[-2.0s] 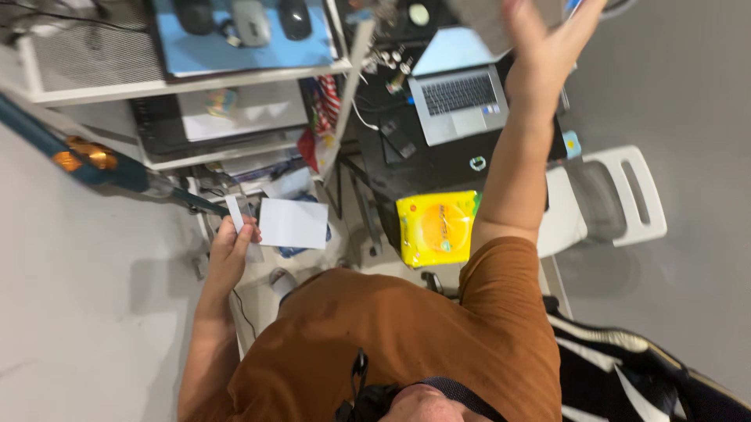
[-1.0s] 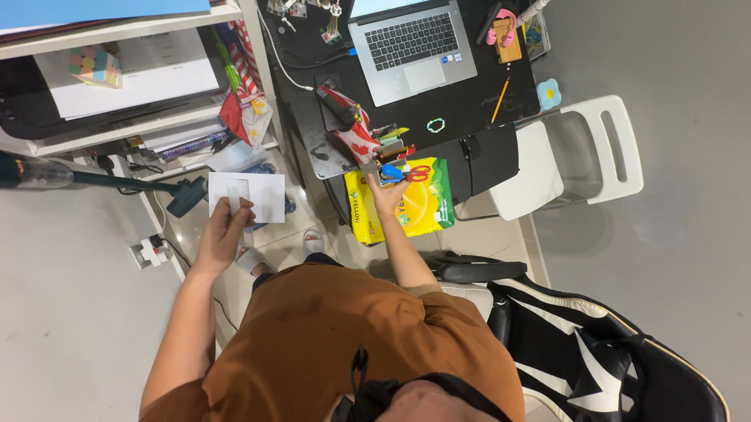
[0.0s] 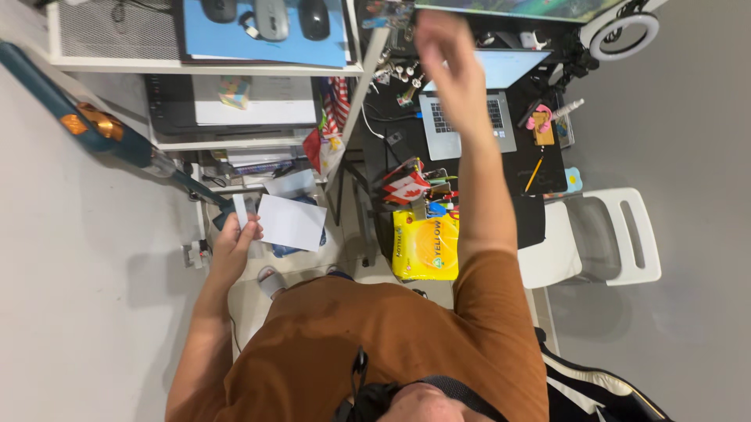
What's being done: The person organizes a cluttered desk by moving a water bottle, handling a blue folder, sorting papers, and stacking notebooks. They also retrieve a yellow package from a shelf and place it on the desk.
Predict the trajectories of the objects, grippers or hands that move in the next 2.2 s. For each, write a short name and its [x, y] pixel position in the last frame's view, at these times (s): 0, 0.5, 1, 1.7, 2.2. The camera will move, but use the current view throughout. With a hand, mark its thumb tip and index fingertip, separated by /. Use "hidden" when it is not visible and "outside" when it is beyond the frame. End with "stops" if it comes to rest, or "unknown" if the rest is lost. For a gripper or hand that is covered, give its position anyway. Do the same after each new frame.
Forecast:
clear plastic sleeve with white strip: [241, 211] [181, 232] [168, 227] [224, 189] hidden
yellow cloth: hidden hidden hidden [287, 188] [272, 204]
left hand: [252, 224]/[256, 221] [198, 244]/[202, 240] [192, 232]/[195, 230] [265, 218]/[243, 200] [246, 204]/[222, 199]

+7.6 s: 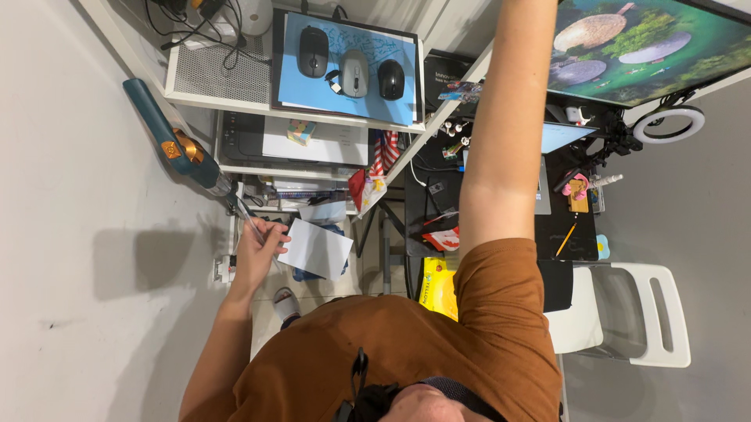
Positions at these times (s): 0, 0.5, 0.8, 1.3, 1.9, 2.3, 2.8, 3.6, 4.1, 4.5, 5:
clear plastic sleeve with white strip: [248, 218] [249, 222] [259, 230] [343, 232] [454, 293] [539, 284] [508, 241] hidden hidden hidden hidden
small blue stapler: hidden hidden hidden [473, 262] [473, 262] [473, 262] [473, 262] [479, 260] [496, 264] [511, 252] [499, 248]
left hand: [277, 229]/[267, 228] [279, 232]/[269, 231] [284, 238]/[274, 241] [336, 244]/[337, 247] [401, 292]/[396, 289] [457, 310]/[453, 304] [452, 293]/[449, 288] [463, 275]/[458, 269] [468, 265]/[464, 254] [479, 260]/[478, 248] [495, 256]/[494, 250]

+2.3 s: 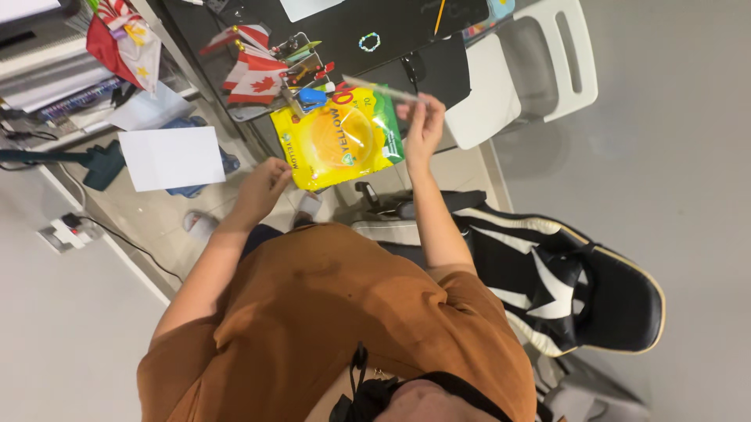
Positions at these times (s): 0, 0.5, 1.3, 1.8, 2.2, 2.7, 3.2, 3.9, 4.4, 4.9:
clear plastic sleeve with white strip: [381, 91] [316, 47] hidden hidden hidden hidden hidden hidden hidden hidden
small blue stapler: [311, 97] [311, 97] [308, 92] [324, 89] [352, 60] [338, 62] stops
red-handled scissors: [339, 94] [339, 94] [339, 94] [339, 94] [339, 94] [339, 94] [347, 94] [371, 61] [384, 27] [356, 4]
left hand: [291, 174]/[286, 169] [277, 156]/[273, 152] [287, 126]/[280, 120] [296, 106]/[283, 93] [305, 94]/[295, 77] [310, 79]/[305, 70] [309, 75]/[304, 65] [324, 76]/[327, 50] [336, 71]/[347, 52] [306, 71]/[305, 66]
right hand: [420, 105]/[421, 95] [340, 37]/[335, 30] [312, 102]/[312, 82] [330, 101]/[332, 82] [350, 67]/[357, 57] [345, 72]/[347, 58] [339, 102]/[340, 87] [382, 63]/[378, 57] [400, 25]/[391, 21] outside

